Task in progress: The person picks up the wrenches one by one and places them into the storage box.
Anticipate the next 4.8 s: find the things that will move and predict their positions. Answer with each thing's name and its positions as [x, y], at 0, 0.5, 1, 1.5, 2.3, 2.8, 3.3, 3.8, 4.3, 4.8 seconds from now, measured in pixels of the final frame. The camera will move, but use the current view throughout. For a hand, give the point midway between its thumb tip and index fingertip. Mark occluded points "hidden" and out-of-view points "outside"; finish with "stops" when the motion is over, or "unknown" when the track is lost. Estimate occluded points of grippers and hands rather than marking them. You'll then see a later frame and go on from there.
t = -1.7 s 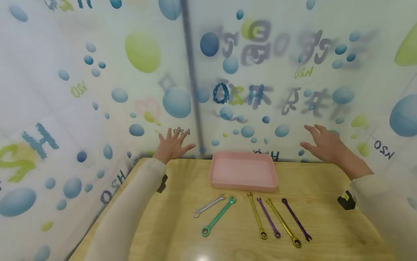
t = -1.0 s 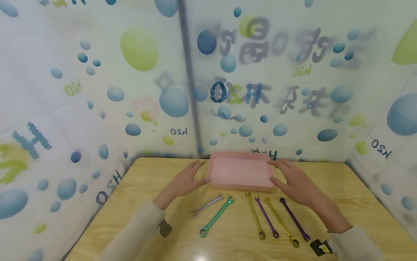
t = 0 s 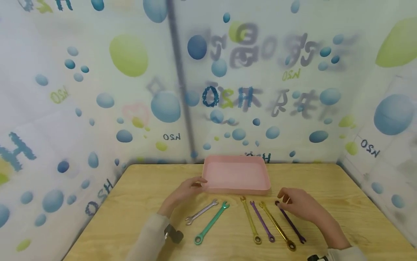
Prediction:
dark purple wrench: [290, 222] [290, 222] [290, 223] [291, 220] [286, 203] [278, 193] [269, 181] [263, 173] [260, 172] [259, 170]
right hand: [274, 203] [285, 219] [289, 224] [289, 221] [280, 198] [273, 190] [264, 177] [257, 171] [255, 170] [253, 169]

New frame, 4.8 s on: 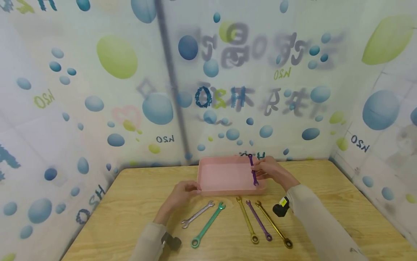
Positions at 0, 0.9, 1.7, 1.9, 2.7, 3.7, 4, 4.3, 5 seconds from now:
dark purple wrench: [253, 170] [250, 175] [249, 178] stops
right hand: [248, 168] [246, 174] [244, 178] [244, 179] [246, 177] [250, 181] [257, 192] [262, 200] [269, 214]

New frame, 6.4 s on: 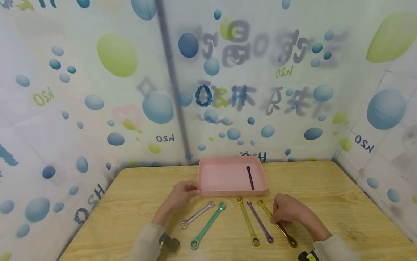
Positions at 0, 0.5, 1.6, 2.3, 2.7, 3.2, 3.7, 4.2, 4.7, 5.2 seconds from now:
gold wrench: [278, 224] [277, 224] [279, 223] [277, 215] [275, 208] [272, 199] [264, 189] [255, 176] [249, 170] [244, 172]
right hand: [272, 222] [272, 221] [272, 221] [271, 211] [269, 203] [266, 194] [258, 185] [250, 171] [244, 166] [242, 171]

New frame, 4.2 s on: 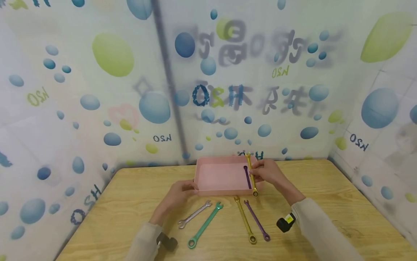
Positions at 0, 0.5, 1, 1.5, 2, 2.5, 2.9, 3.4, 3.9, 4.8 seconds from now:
gold wrench: [251, 175] [246, 169] [241, 172] [243, 178] stops
right hand: [247, 171] [242, 165] [239, 171] [240, 175] [241, 175] [242, 172] [247, 186] [251, 206] [253, 218] [255, 223]

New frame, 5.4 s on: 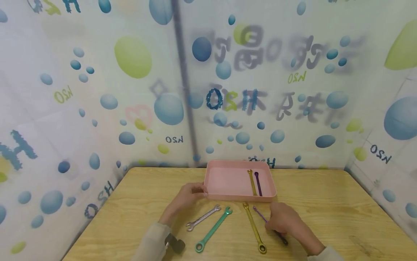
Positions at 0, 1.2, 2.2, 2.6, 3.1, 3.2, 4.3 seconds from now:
light purple wrench: [270, 225] [268, 212] [260, 188] [255, 178] [248, 174] [248, 175] [246, 183]
right hand: [268, 226] [263, 212] [256, 188] [251, 178] [244, 175] [244, 175] [243, 180]

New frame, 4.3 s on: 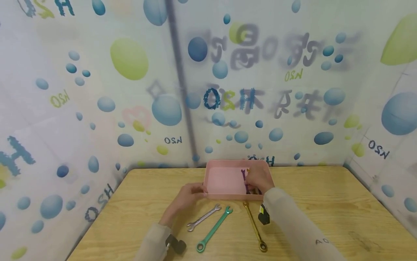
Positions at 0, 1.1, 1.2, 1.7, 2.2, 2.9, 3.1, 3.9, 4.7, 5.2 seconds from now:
right hand: [243, 179] [250, 196] [251, 202] [254, 219] [252, 227] [260, 227] [260, 228] [260, 226] stops

